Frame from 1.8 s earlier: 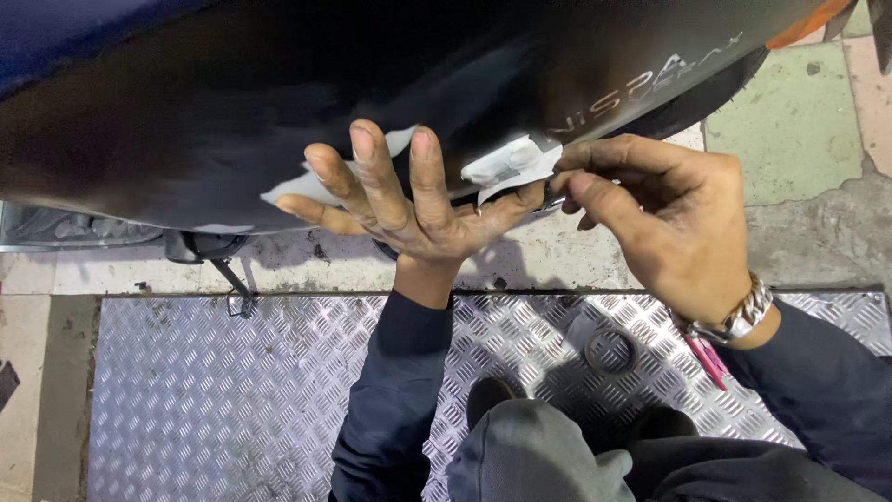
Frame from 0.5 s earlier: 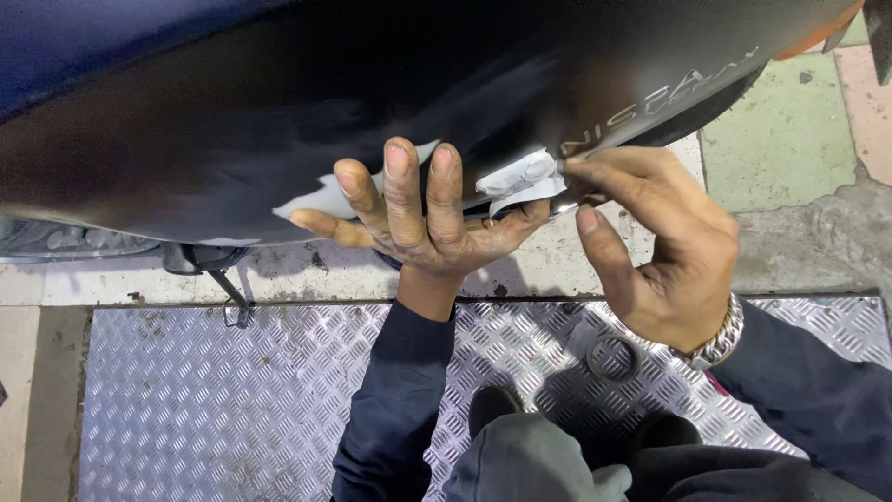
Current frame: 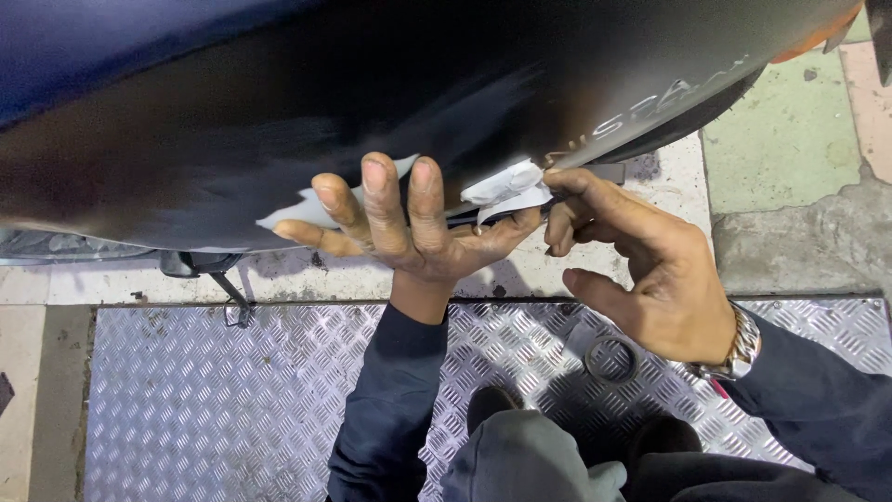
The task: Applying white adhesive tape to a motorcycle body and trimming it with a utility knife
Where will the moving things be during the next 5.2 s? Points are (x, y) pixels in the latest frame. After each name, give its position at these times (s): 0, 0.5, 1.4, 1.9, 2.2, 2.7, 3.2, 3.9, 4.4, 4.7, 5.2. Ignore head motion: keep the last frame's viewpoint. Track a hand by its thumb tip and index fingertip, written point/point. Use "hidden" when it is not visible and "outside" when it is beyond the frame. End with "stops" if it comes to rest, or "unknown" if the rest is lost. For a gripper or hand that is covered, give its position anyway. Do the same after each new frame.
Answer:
left hand: (544, 210)/(433, 159) (540, 218)/(424, 164) (519, 182)/(447, 166) (476, 184)/(469, 199) (468, 181)/(464, 185) (454, 201)/(450, 213) (466, 208)/(459, 216) (492, 204)/(433, 206) (518, 203)/(428, 200) (519, 216)/(422, 202) (523, 198)/(410, 189)
right hand: (569, 290)/(551, 177) (585, 336)/(546, 180) (565, 226)/(555, 173) (519, 191)/(548, 167) (509, 176)/(541, 158) (570, 198)/(613, 147) (551, 190)/(605, 145) (518, 198)/(580, 169) (536, 187)/(565, 176) (516, 195)/(547, 190) (554, 243)/(574, 233)

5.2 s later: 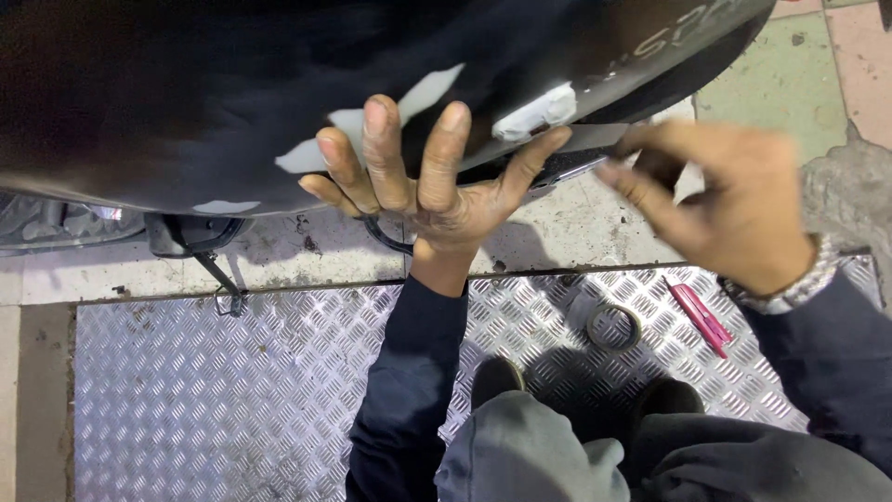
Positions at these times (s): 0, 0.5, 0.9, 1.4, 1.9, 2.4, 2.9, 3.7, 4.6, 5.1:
narrow roll of white tape: (612, 328) (593, 312) (600, 286) (629, 271) (627, 273) (623, 273) (626, 273) (641, 270) (644, 267) (649, 249)
left hand: (570, 125)/(465, 103) (516, 247)/(492, 224) (574, 272)/(585, 242) (601, 297)/(601, 275) (598, 293)/(597, 282) (588, 289)/(585, 267) (575, 284)/(574, 276) (605, 285)/(600, 270) (617, 282)/(617, 278) (607, 274)/(609, 271)
right hand: (601, 176)/(622, 163) (610, 338)/(605, 328) (606, 335)/(609, 318) (610, 319)/(611, 303) (619, 319)/(608, 304) (619, 324)/(605, 304) (627, 331)/(604, 302) (626, 315)/(629, 293) (633, 279)/(625, 277) (636, 272)/(621, 261)

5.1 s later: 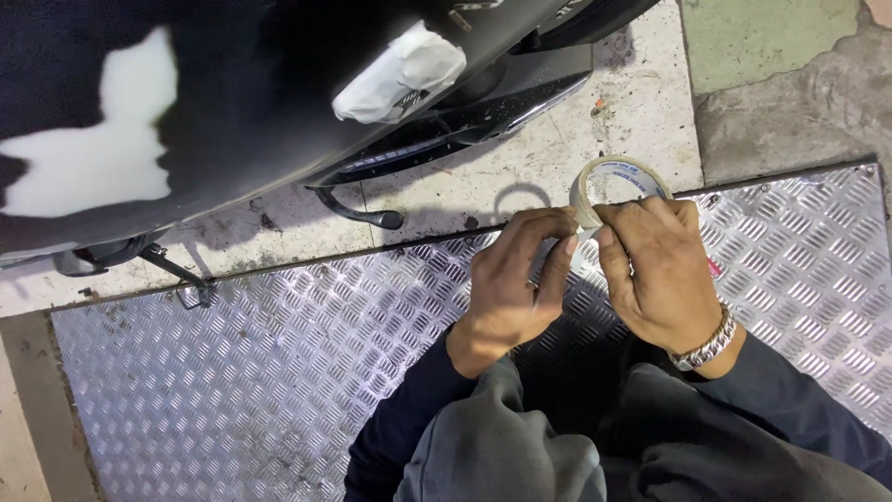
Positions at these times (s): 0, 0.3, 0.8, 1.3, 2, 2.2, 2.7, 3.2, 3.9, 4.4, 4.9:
narrow roll of white tape: (620, 195) (607, 189) (604, 112) (576, 57) (618, 43) (636, 16) (646, 41) (662, 70) (625, 117) (584, 130) (611, 188)
short strip of white tape: (581, 234) (569, 227) (499, 219) (393, 133) (392, 127) (386, 125) (386, 125) (386, 125) (386, 125) (386, 125) hidden
left hand: (570, 235)/(573, 232) (558, 237)/(560, 227) (482, 238)/(457, 228) (400, 157)/(360, 161) (397, 153)/(352, 180) (373, 169)/(291, 198) (434, 133)/(210, 200) (387, 77)/(236, 124) (338, 137)/(167, 180) (462, 88)/(205, 129) (444, 111)/(237, 159)
right hand: (605, 227)/(591, 213) (636, 206)/(613, 195) (534, 224)/(594, 107) (421, 112)/(504, 86) (420, 114)/(537, 52) (439, 90)/outside (503, 87)/(537, 56) (535, 122)/(562, 97) (527, 163)/(545, 142) (506, 188)/(516, 156) (603, 234)/(595, 214)

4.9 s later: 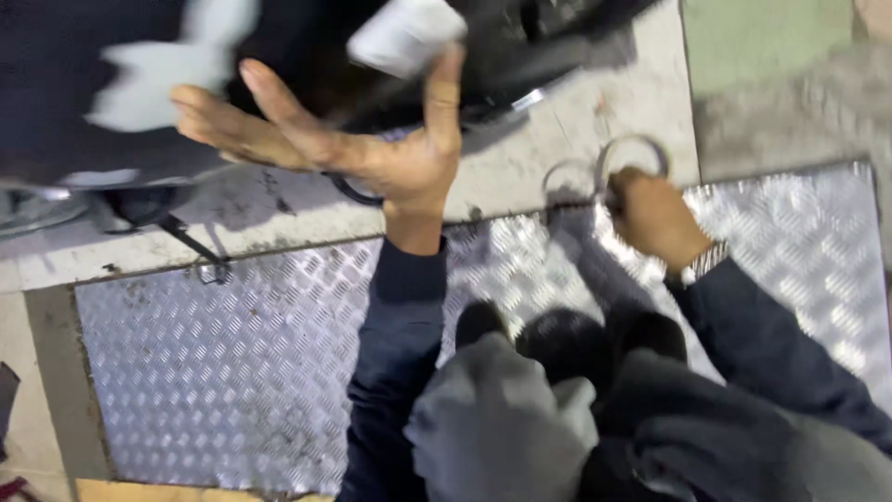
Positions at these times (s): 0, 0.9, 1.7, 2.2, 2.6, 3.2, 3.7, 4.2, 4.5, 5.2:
narrow roll of white tape: (631, 167) (592, 247) stops
wide roll of white tape: hidden hidden outside (785, 476) (719, 282) (589, 279) (597, 288) (593, 281) (599, 273) (555, 303)
left hand: (474, 64)/(283, 85) (597, 213)/(615, 200) (622, 422)/(642, 427) (716, 410)/(727, 409) (650, 271)/(694, 248) (547, 304)/(545, 286) (565, 314)/(567, 306) (566, 313)/(562, 302) (557, 289)/(553, 279) (545, 293)/(544, 277)
right hand: (620, 214)/(613, 193) (692, 358)/(702, 357) (449, 469)/(447, 478) (715, 471)/outside (682, 338)/(716, 286) (565, 314)/(570, 298) (569, 320)/(583, 308) (575, 318)/(589, 294) (580, 305)/(579, 282) (560, 347)/(567, 289)

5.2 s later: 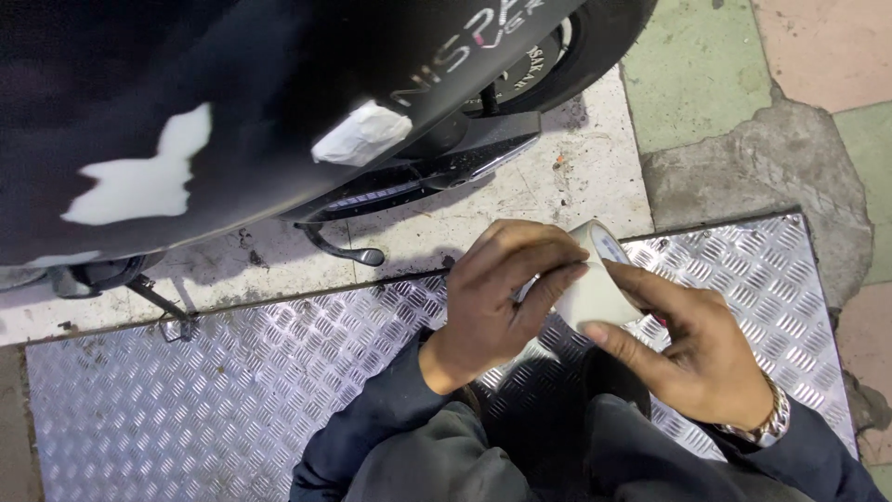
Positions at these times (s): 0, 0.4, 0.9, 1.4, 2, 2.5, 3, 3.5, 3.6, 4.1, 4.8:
narrow roll of white tape: (593, 260) (593, 260) (593, 260) (593, 260) (593, 260) (593, 260) (593, 260) (593, 260) (583, 259) (549, 293) (585, 266)
wide roll of white tape: (596, 276) (574, 274) (580, 270) (597, 202) (546, 244) (559, 239) (661, 262) (676, 282) stops
left hand: (580, 272)/(578, 256) (532, 242)/(526, 234) (524, 250)/(499, 225) (490, 228)/(464, 217) (506, 222)/(492, 206) (526, 234)/(522, 226) (478, 254)/(472, 244) (505, 301)/(502, 291) (509, 297)/(506, 287) (523, 278)/(532, 258) (555, 300)/(552, 295)
right hand: (592, 340)/(594, 278) (586, 331)/(603, 312) (586, 305)/(595, 290) (581, 234)/(640, 229) (563, 291)/(566, 283) (559, 300)/(591, 313) (644, 289)/(656, 285) (612, 307)/(625, 264) (583, 295)/(583, 270) (568, 334)/(563, 315) (558, 312)/(566, 302)

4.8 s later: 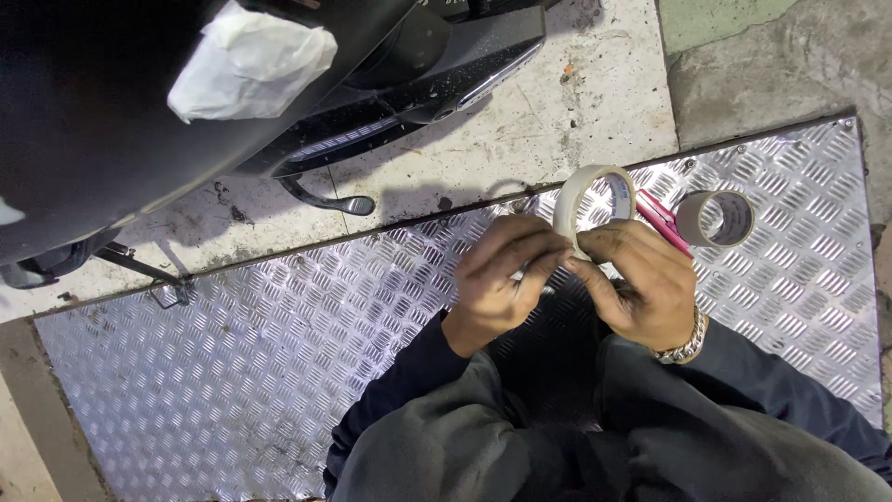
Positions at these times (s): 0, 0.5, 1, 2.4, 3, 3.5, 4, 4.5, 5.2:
narrow roll of white tape: (595, 209) (599, 209) (597, 211) (569, 172) (644, 85) (662, 61) (646, 77) outside outside
left hand: (564, 244)/(559, 238) (566, 245)/(564, 241) (545, 233)/(542, 225) (516, 195)/(509, 171) (561, 170)/(540, 122) (571, 154)/(551, 128) (594, 201)/(538, 106) (545, 122)/(525, 107) outside/(386, 18)
right hand: (568, 256)/(577, 244) (570, 261)/(579, 250) (568, 251)/(573, 234) (596, 233)/(590, 215) (644, 191)/(675, 152) (666, 208)/(652, 176) (652, 206)/(687, 141) (657, 66)/outside outside

